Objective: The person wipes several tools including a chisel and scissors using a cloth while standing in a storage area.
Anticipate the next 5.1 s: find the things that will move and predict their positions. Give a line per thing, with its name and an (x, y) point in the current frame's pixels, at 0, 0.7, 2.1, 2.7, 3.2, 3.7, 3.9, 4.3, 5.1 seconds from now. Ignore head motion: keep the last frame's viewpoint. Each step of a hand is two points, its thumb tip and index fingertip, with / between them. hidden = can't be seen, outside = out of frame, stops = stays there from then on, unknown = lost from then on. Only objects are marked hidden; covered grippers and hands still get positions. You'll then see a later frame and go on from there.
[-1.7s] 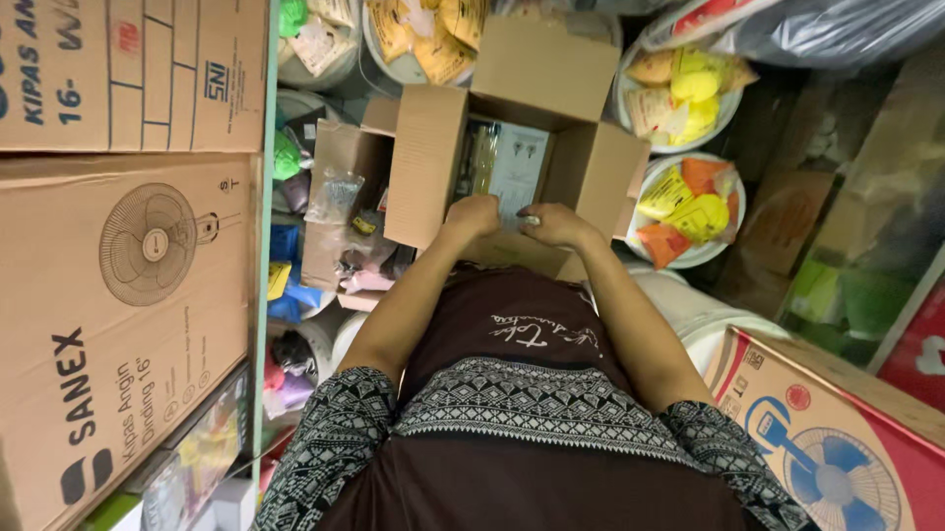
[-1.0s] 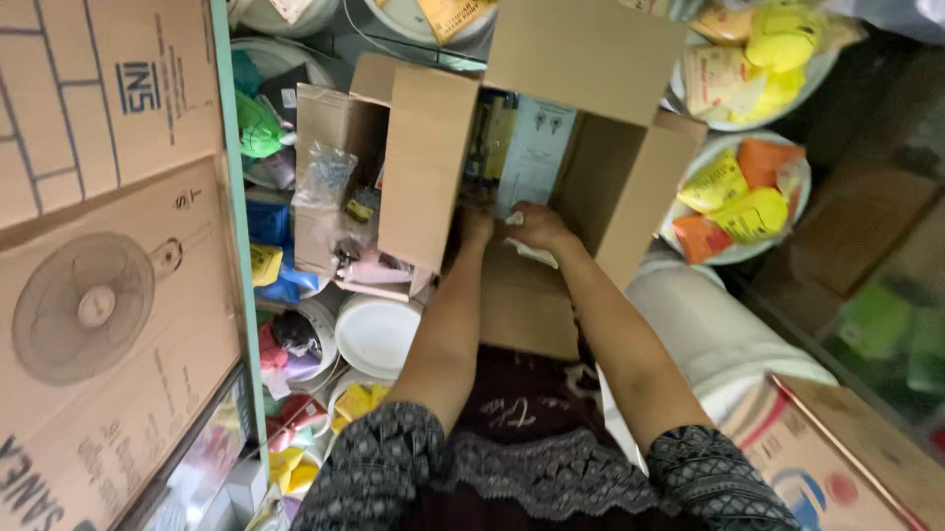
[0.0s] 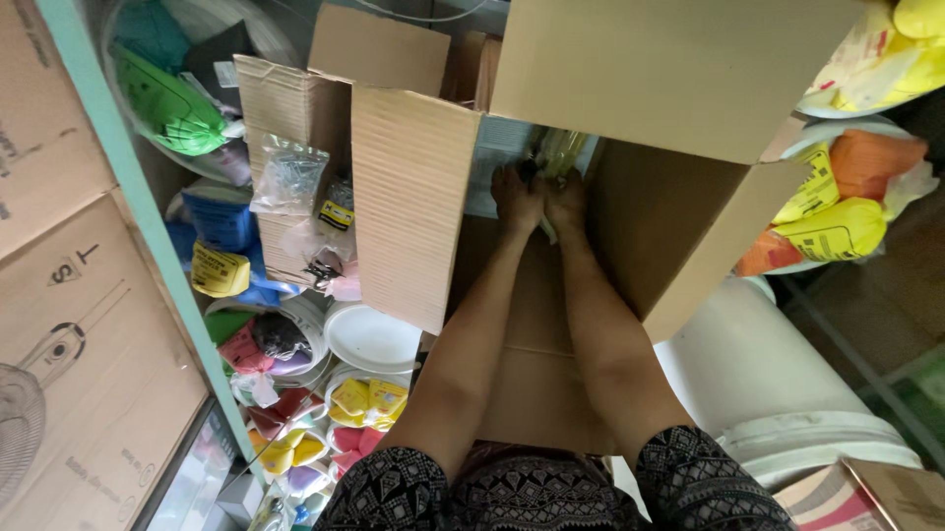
pale green cloth: (548, 221) (567, 234) outside hidden hidden hidden hidden hidden hidden
soldering iron in yellow blister pack: (555, 159) (570, 173) hidden outside outside outside outside outside outside
left hand: (549, 155)/(513, 138) (557, 180)/(529, 169) unknown
right hand: (537, 169)/(558, 162) (554, 189)/(579, 178) outside unknown

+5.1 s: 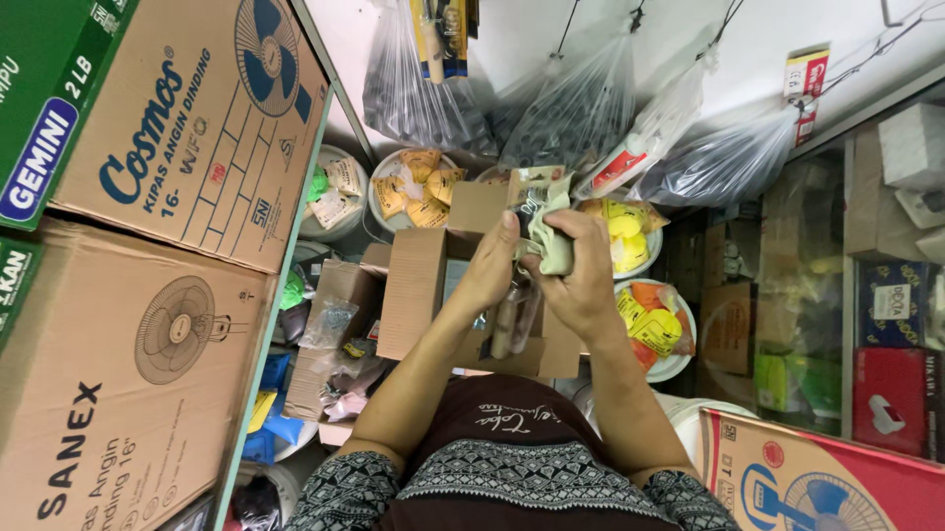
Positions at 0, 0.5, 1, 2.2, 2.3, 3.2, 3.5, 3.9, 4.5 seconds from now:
pale green cloth: (552, 233) (551, 242) (561, 193) (556, 210) (546, 204) (539, 249) (575, 234) (529, 238) (514, 236)
soldering iron in yellow blister pack: (523, 263) (522, 257) (534, 268) (511, 186) (516, 189) (471, 176) (473, 190) (486, 191) (486, 186)
left hand: (507, 214)/(541, 222) (509, 213)/(535, 215) (534, 229)/(550, 217) (503, 183)/(506, 139) (506, 180)/(506, 138) (415, 156)/(485, 135) (411, 162)/(488, 144) (460, 182)/(498, 160) (478, 191)/(493, 157)
right hand: (521, 257)/(550, 218) (537, 248)/(555, 228) (559, 197)/(568, 186) (543, 232)/(548, 202) (538, 237)/(539, 204) (537, 263)/(540, 235) (574, 252)/(577, 220) (532, 253)/(524, 225) (520, 260)/(516, 236)

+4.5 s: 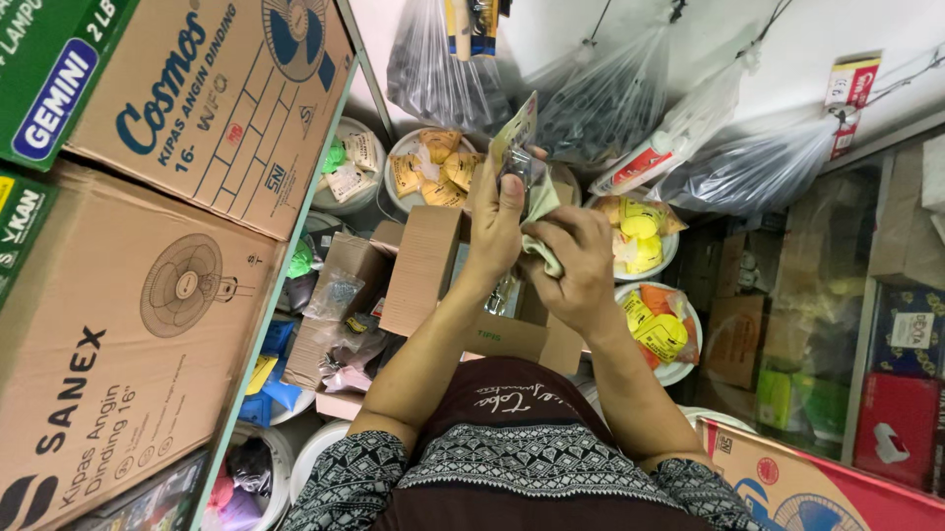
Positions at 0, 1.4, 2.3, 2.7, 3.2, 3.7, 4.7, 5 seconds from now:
pale green cloth: (540, 229) (563, 235) (550, 238) (584, 259) (559, 101) (508, 231) (539, 278) (540, 264)
soldering iron in yellow blister pack: (518, 174) (460, 173) (479, 165) (535, 170) (551, 235) (505, 181) (456, 148) (512, 126)
left hand: (511, 179)/(528, 146) (374, 154)/(432, 123) (458, 140)/(443, 119) (536, 184)/(546, 149) (522, 183)/(547, 162) (470, 167)/(513, 167) (439, 148)/(429, 116) (531, 163)/(479, 111)
right hand: (544, 254)/(543, 229) (568, 259)/(565, 220) (540, 272)/(557, 223) (560, 258)/(559, 235) (543, 173)/(552, 116) (517, 276)/(503, 239) (521, 289)/(535, 246) (522, 259)/(537, 224)

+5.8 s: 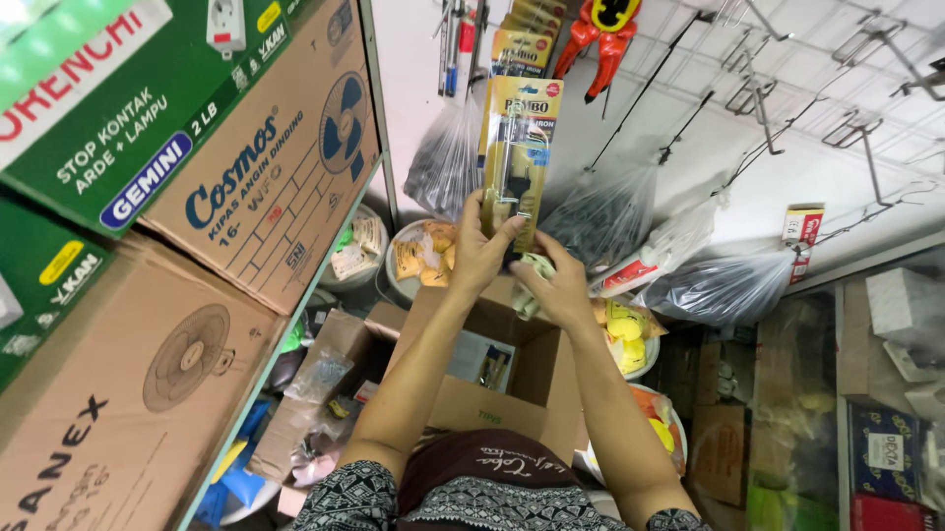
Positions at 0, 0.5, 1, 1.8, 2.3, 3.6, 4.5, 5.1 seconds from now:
pale green cloth: (532, 280) (522, 242) (519, 211) (506, 353) (470, 488) (463, 414) (469, 426) (524, 403)
soldering iron in yellow blister pack: (517, 168) (517, 123) (517, 109) hidden hidden hidden hidden hidden
soldering iron in yellow blister pack: (495, 367) (495, 367) (495, 367) (495, 367) (495, 367) (480, 336) (479, 358) (526, 334)
left hand: (520, 219)/(502, 194) (520, 173)/(504, 149) (518, 167)/(480, 129) (496, 330)/(494, 320) (461, 474)/(448, 469) (456, 411)/(454, 414) (457, 404)/(453, 408) (520, 429)/(513, 345)
right hand: (518, 263)/(531, 230) (510, 217)/(517, 202) (515, 190)/(523, 169) (502, 336)/(501, 326) (472, 491)/(472, 485) (453, 387)/(470, 382) (461, 396)/(471, 404) (523, 380)/(510, 378)

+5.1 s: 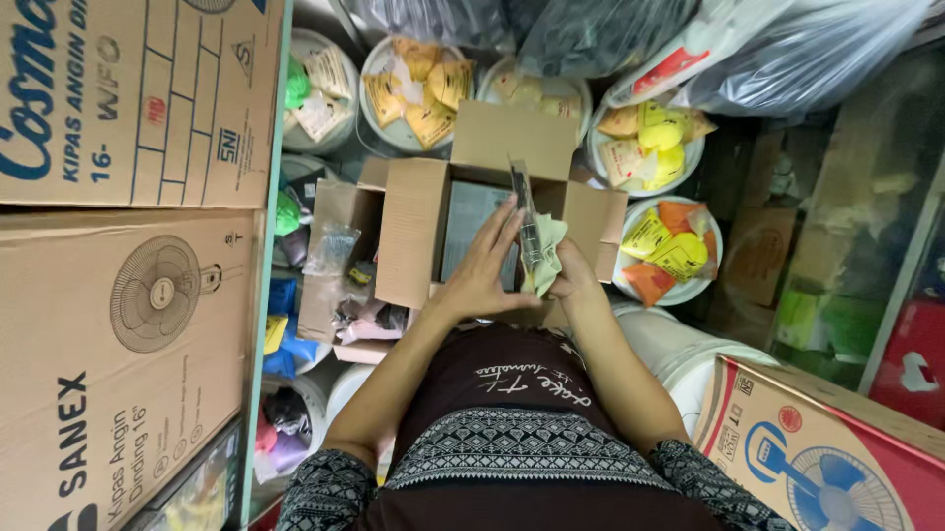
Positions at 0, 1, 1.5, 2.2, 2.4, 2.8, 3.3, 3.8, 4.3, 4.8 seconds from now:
pale green cloth: (545, 251) (525, 167) (578, 190) (697, 135) (702, 148) (626, 112) (580, 161) (566, 160) (590, 155) (580, 162)
soldering iron in yellow blister pack: (524, 221) (502, 219) (527, 220) (545, 229) (544, 233) (553, 243) (533, 253) (519, 247) (532, 219) (531, 207)
left hand: (536, 302)/(517, 210) (473, 132)/(549, 117) (487, 131)/(560, 128) (555, 200)/(588, 200) (546, 197)/(583, 211) (571, 199)/(594, 224) (557, 204)/(577, 196) (534, 179)/(560, 163) (548, 178)/(561, 157) (523, 168)/(551, 160)
right hand: (543, 225)/(527, 225) (511, 236)/(538, 178) (590, 177)/(605, 150) (770, 120)/(742, 106) (734, 168)/(721, 107) (694, 91)/(667, 83) (614, 166)/(599, 123) (568, 196)/(574, 147) (573, 175)/(598, 148) (556, 178)/(581, 141)

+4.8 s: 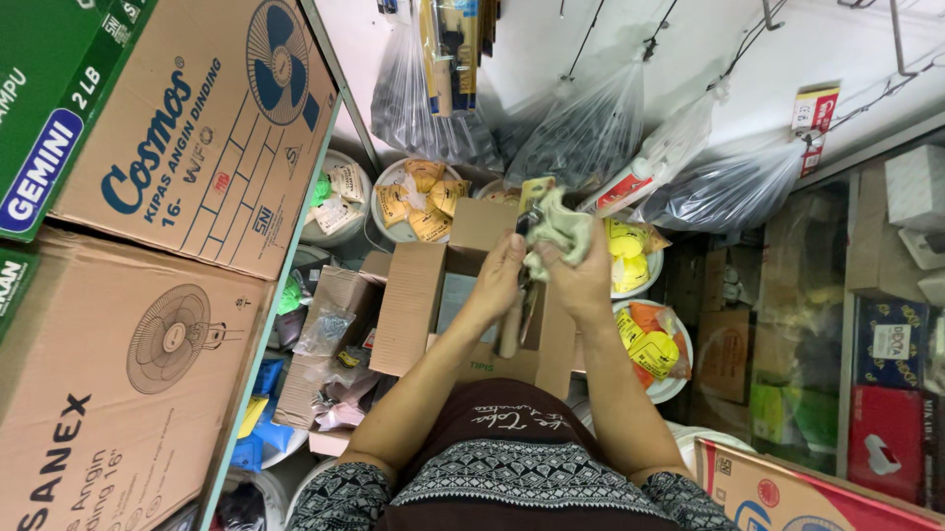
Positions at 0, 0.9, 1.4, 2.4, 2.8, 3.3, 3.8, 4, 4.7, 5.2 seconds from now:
pale green cloth: (560, 232) (581, 238) (545, 245) (540, 274) (552, 258) (612, 273) (576, 295) (580, 268) (579, 310) (589, 289)
soldering iron in yellow blister pack: (523, 268) (498, 231) (506, 259) (483, 200) (480, 193) (468, 208) (479, 212) (466, 205) (474, 218) (551, 205)
left hand: (516, 238)/(537, 238) (463, 179)/(509, 162) (456, 185)/(521, 183) (436, 167)/(493, 160) (427, 162)/(483, 155) (386, 161)/(457, 149) (398, 159)/(466, 146) (374, 168)/(436, 144) (393, 177)/(440, 168) (532, 193)/(535, 170)
right hand: (542, 242)/(560, 217) (590, 274)/(592, 244) (550, 264)/(546, 237) (543, 308)/(539, 270) (551, 299)/(553, 259) (616, 289)/(609, 261) (583, 297)/(577, 266) (590, 297)/(594, 258) (594, 316)/(588, 284) (570, 282)/(575, 259)

